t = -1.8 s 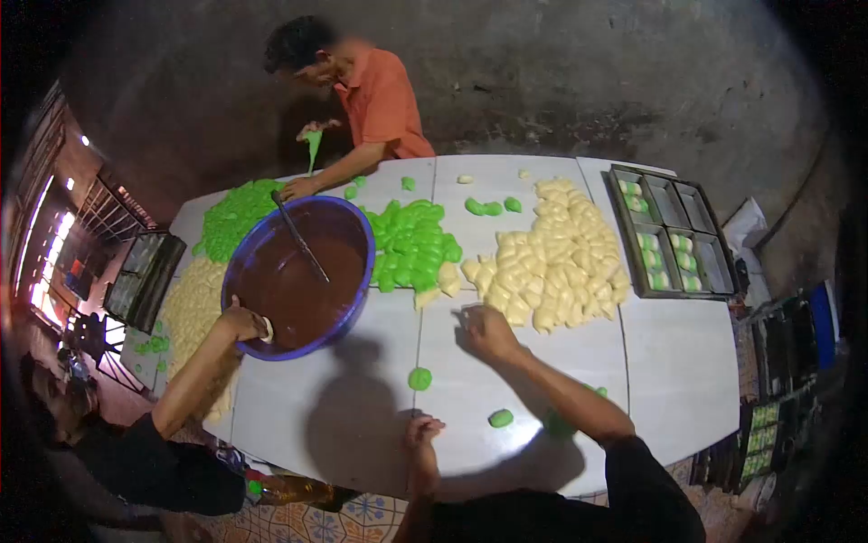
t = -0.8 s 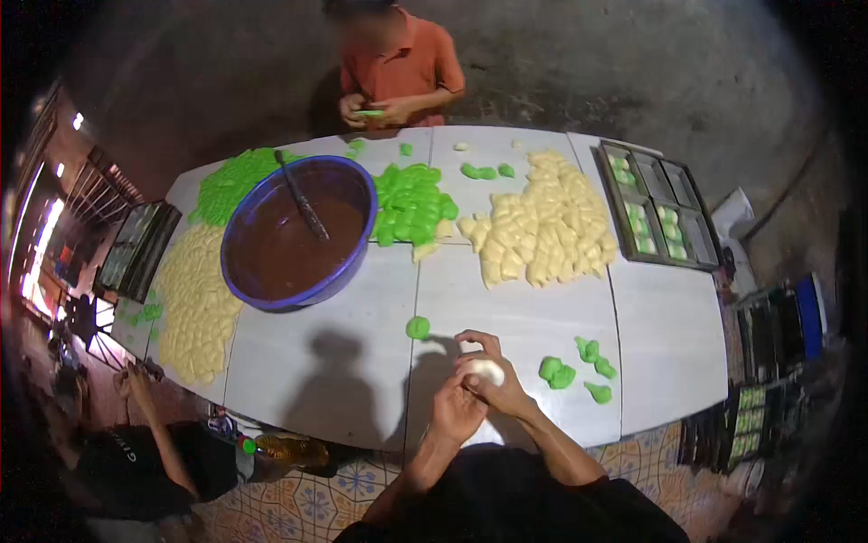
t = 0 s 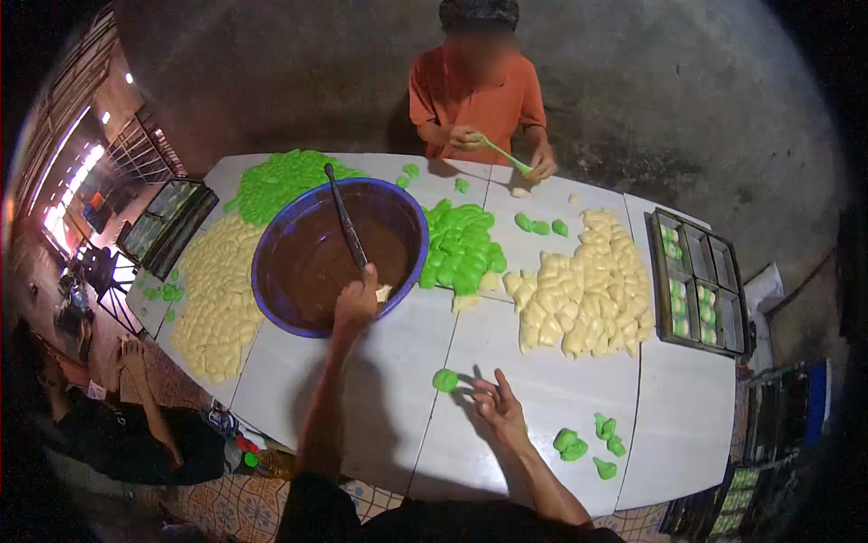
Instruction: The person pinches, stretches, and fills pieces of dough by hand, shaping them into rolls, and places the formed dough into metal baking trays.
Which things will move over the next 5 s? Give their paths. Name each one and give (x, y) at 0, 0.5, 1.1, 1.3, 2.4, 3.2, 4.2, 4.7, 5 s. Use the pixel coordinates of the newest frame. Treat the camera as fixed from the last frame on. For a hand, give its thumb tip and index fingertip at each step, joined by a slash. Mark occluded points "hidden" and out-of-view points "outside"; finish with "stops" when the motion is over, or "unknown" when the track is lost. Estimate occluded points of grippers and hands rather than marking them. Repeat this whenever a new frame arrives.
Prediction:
cream dough piece: (381, 292) (488, 429) (507, 476) (515, 428) hidden (514, 417) stops
green dough piece: (445, 380) (445, 380) (445, 380) (445, 380) (482, 418) (376, 299) (480, 440) (503, 417) (506, 401)
left hand: (375, 284)/(390, 292) (487, 441)/(485, 413) (502, 466)/(496, 441) (490, 457)/(483, 432) (478, 423)/(480, 418) (386, 259)/(378, 282) (484, 444)/(484, 442) (476, 446)/(443, 410) (463, 427)/(459, 417)
right hand: (488, 401)/(492, 371) (497, 444)/(499, 425) (506, 467)/(498, 442) (510, 443)/(503, 425) (495, 407)/(482, 395) (487, 398)/(494, 359) (493, 452)/(491, 437) (505, 432)/(493, 411) (517, 409)/(509, 391)

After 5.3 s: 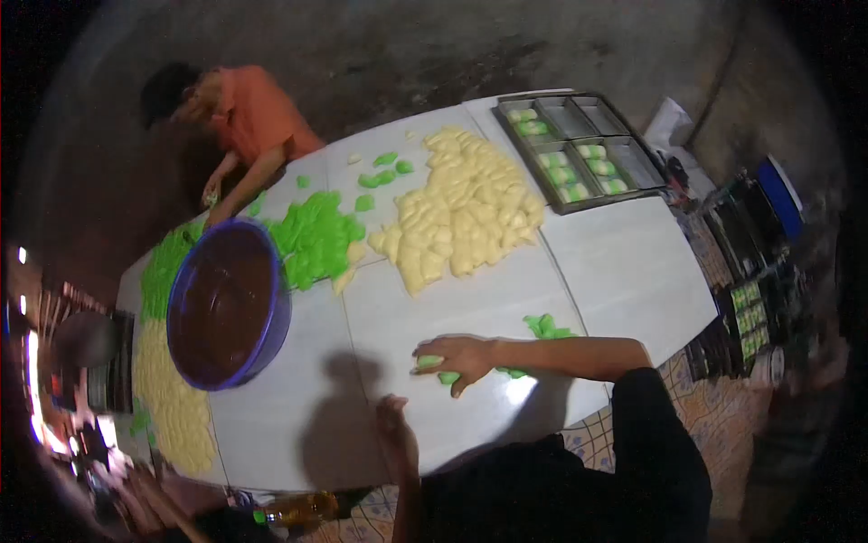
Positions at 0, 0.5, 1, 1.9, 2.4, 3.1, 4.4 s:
cream dough piece: (500, 306) (582, 233) (635, 167) stops
green dough piece: (429, 361) (583, 235) (630, 165) stops
green dough roll: (449, 376) (581, 248) (639, 171) stops
cream dough piece: hidden hidden hidden (547, 247) (485, 394) (386, 407) (365, 365)
left hand: (394, 411)/(393, 407) (413, 386)/(405, 388) unknown
right hand: (445, 389)/(415, 365) (597, 213)/(590, 217) unknown

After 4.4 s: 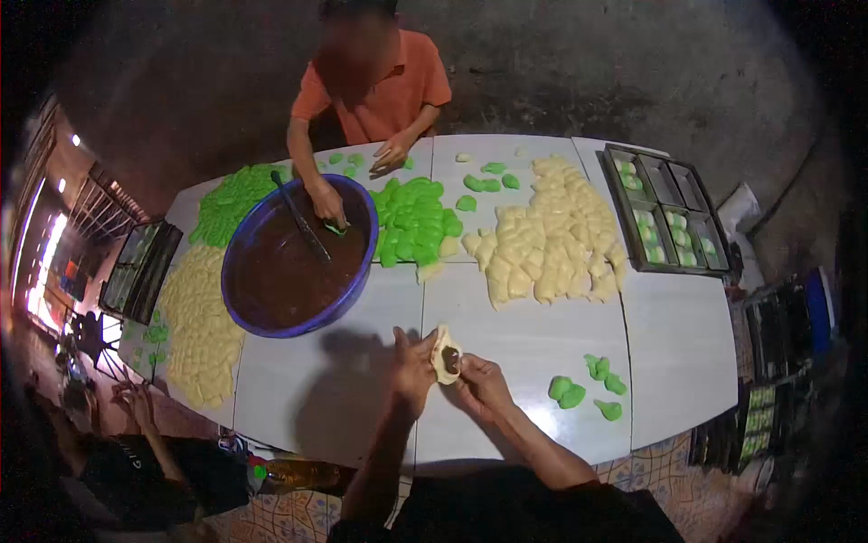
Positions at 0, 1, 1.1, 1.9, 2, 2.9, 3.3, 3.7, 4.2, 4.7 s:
cream dough piece: (446, 356) (500, 437) (503, 405) stops
green dough piece: (574, 396) (574, 396) (574, 396) (563, 432) (554, 440) (545, 328) stops
green dough piece: (560, 388) (560, 388) (560, 388) (560, 388) (560, 388) (485, 400) (473, 351) (345, 284) (453, 355) (502, 401)
left hand: (391, 326)/(439, 331) (503, 449)/(492, 420) (488, 442)/(472, 417) (539, 448)/(531, 413) (564, 454)/(565, 412) (493, 412)/(490, 403) (376, 369)/(437, 337) (340, 239)/(341, 256) (410, 340)/(445, 335) (494, 407)/(492, 401)
right hand: (464, 358)/(452, 356) (513, 439)/(500, 416) (515, 424)/(508, 401) (565, 458)/(578, 446) (586, 446)/(593, 428) (499, 405)/(493, 393) (485, 393)/(467, 341) (459, 376)/(461, 326) (468, 364)/(461, 355) (510, 405)/(505, 394)

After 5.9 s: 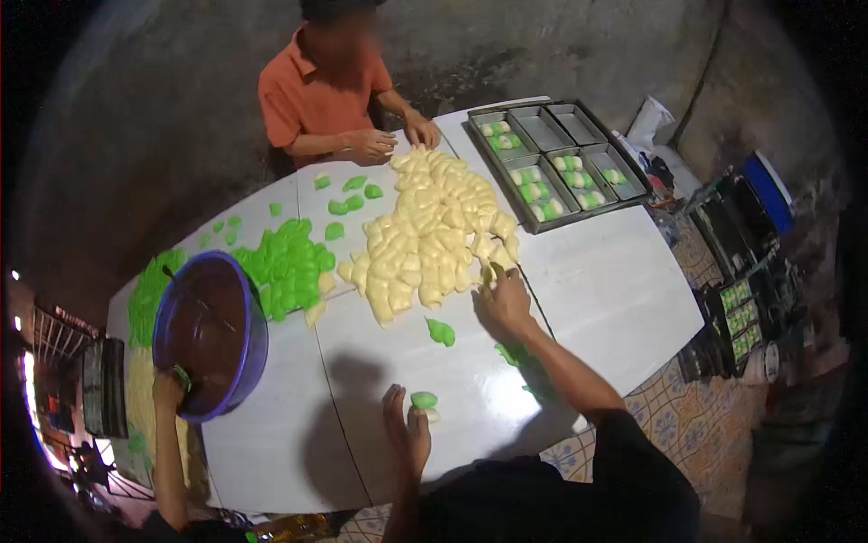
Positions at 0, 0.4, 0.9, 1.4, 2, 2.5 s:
cream dough piece: (490, 276) (479, 375) (407, 433) (224, 348) (294, 386) (377, 432)
left hand: (418, 410)/(406, 393) (414, 417)/(412, 403) (398, 438)/(400, 430) (207, 348)/(223, 336) (219, 383)/(279, 366) (374, 436)/(376, 425)
right hand: (482, 293)/(492, 274) (478, 386)/(483, 371) (393, 441)/(377, 423) (369, 445)/(360, 372) (344, 394)/(340, 380) (378, 435)/(370, 424)

